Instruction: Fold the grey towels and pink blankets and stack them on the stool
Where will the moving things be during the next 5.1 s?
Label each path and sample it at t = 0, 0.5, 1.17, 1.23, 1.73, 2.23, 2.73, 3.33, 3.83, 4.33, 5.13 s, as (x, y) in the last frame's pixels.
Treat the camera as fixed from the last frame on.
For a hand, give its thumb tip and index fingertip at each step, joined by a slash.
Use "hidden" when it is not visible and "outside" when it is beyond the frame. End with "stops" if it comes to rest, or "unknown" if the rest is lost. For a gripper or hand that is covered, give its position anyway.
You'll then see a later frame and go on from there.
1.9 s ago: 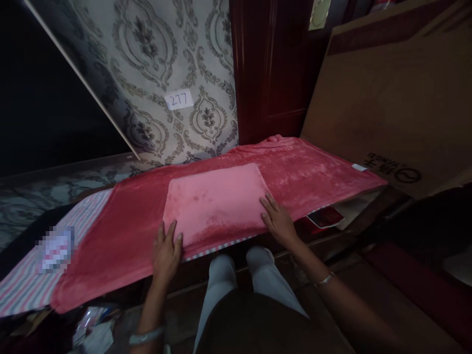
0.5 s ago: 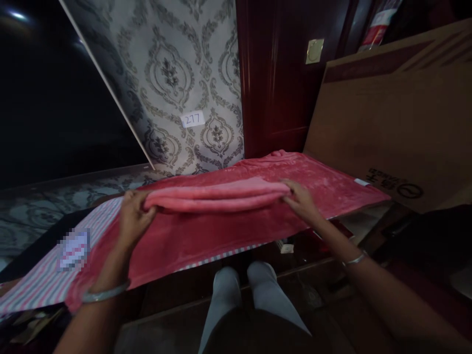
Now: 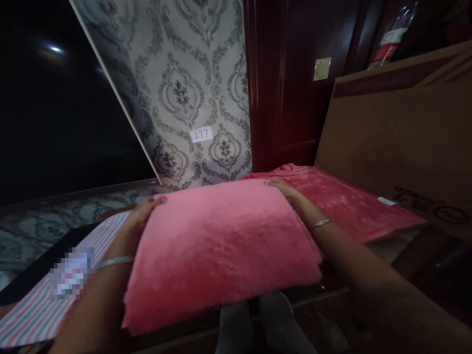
folded pink fleece blanket: (221, 251) (228, 255) (227, 254) (228, 254) (230, 257) (227, 250) (209, 173) (228, 239) (228, 242) stops
left hand: (170, 202)/(167, 200) (190, 209)/(187, 208) (207, 218)/(202, 213) (202, 217)/(197, 214) (196, 218)/(195, 219) (184, 210)/(179, 205) (142, 183)/(137, 175) (194, 251)/(195, 238) (226, 241)/(221, 224) (225, 240)/(219, 223) (205, 212)/(202, 208)
right hand: (260, 181)/(263, 185) (250, 194)/(249, 194) (241, 207)/(244, 209) (243, 207)/(245, 208) (244, 209)/(245, 205) (258, 203)/(257, 197) (275, 166)/(270, 151) (262, 240)/(255, 221) (239, 235)/(239, 219) (256, 219)/(260, 205) (258, 197)/(257, 198)

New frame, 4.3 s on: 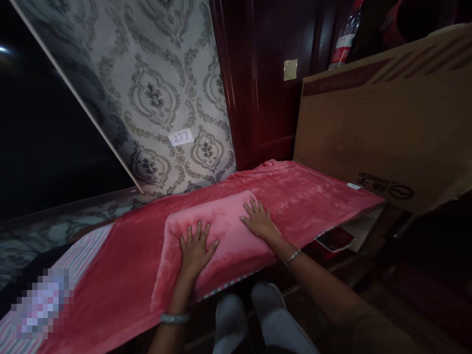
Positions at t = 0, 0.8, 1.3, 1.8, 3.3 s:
left hand: (214, 244)/(207, 227) (192, 217)/(188, 214) (169, 216)/(172, 221) (171, 220)/(173, 219) (195, 260)/(192, 239)
right hand: (243, 218)/(245, 204) (243, 197)/(243, 197) (247, 191)/(248, 194) (249, 195)/(246, 193) (251, 238)/(245, 222)

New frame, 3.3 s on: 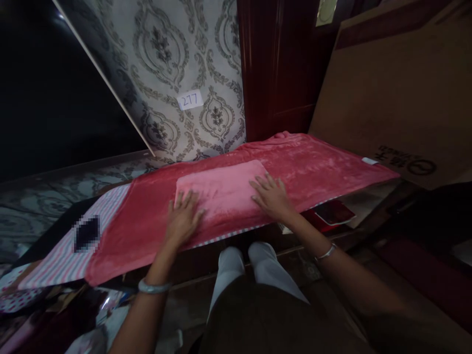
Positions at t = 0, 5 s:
left hand: (201, 212)/(199, 196) outside

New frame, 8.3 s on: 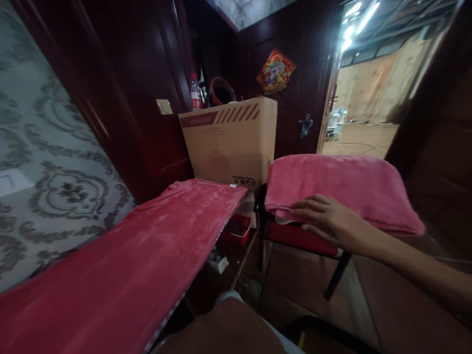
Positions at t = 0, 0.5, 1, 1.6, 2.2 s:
right hand: (300, 224)/(286, 215) (232, 266)/(221, 263) (189, 283)/(182, 283) (191, 261)/(188, 249) (190, 260)/(189, 248)

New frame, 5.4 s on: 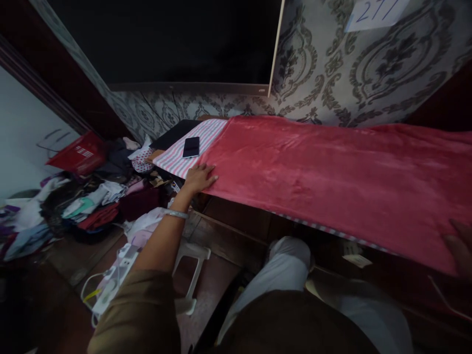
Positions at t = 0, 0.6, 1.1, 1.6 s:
left hand: (217, 176)/(213, 166) (204, 173)/(204, 167) (193, 164)/(190, 169) (190, 159)/(191, 166)

